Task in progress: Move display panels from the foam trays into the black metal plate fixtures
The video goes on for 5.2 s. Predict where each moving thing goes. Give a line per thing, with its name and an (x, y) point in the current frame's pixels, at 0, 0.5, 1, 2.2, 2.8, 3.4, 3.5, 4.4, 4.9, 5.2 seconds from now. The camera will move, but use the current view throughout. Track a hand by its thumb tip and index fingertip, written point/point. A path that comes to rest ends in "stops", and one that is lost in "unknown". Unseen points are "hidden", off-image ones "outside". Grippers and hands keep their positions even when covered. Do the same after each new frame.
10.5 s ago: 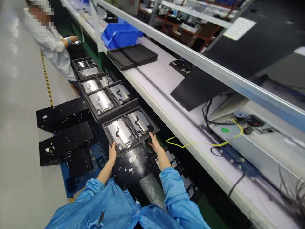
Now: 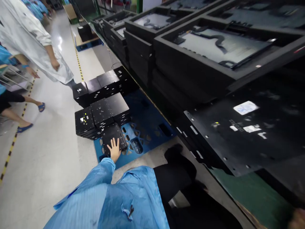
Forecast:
black metal plate with several stickers: (245, 127) (245, 127) (245, 127) (243, 219) outside outside outside outside outside outside
left hand: (120, 151)/(118, 139) (125, 146)/(123, 140) (212, 165)/(249, 159) (197, 222)/outside (233, 224)/(279, 225) outside outside outside outside outside

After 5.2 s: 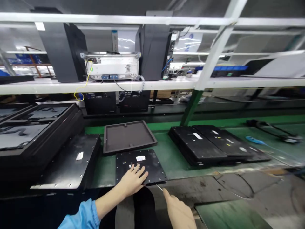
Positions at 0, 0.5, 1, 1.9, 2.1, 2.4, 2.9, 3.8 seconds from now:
black metal plate with several stickers: (140, 167) (136, 162) (137, 161) (137, 166) (136, 166) (135, 163) (136, 164) (145, 162)
display panel with ribbon cable: hidden hidden hidden outside outside (195, 220) (197, 220) (131, 194)
thin metal pry tool: (161, 189) hidden hidden hidden hidden hidden hidden (175, 205)
left hand: (144, 186)/(148, 173) (142, 169)/(146, 164) (142, 169)/(146, 163) (144, 179)/(151, 175) (145, 181)/(151, 175) (145, 176)/(148, 170) (145, 177)/(148, 171) (129, 195)/(124, 193)
right hand: (176, 203)/(164, 192) (144, 180)/(145, 170) (142, 182)/(139, 166) outside outside outside outside (174, 215)/(166, 213)

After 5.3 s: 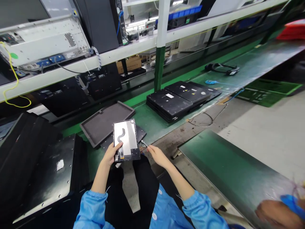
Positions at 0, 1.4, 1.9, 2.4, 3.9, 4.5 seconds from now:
display panel with ribbon cable: (126, 141) (125, 142) (120, 157) (136, 127) (106, 120) (109, 117)
thin metal pry tool: (145, 145) (147, 148) (141, 138) (135, 129) (103, 128) (104, 120)
left hand: (123, 143)/(122, 142) (124, 143)/(122, 142) (127, 152)/(129, 145) (137, 158)/(128, 146) (132, 166)/(124, 151) (132, 166)/(125, 151)

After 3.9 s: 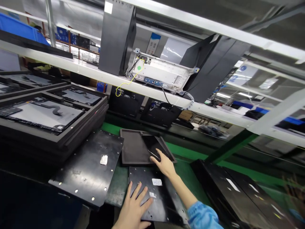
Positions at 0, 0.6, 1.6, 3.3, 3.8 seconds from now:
black metal plate with one white sticker: (91, 167) (91, 167) (91, 167) (92, 168) (107, 202)
display panel with ribbon cable: (153, 146) (154, 144) (163, 158) stops
thin metal pry tool: (154, 155) (154, 146) (181, 184) hidden (211, 228)
left hand: (150, 227)/(154, 199) (150, 227)/(154, 199) (142, 226)/(150, 201) outside outside
right hand: (154, 156)/(157, 149) (151, 148)/(155, 144) (176, 182)/(176, 178) (109, 162)/(116, 170) (126, 199)/(124, 194)

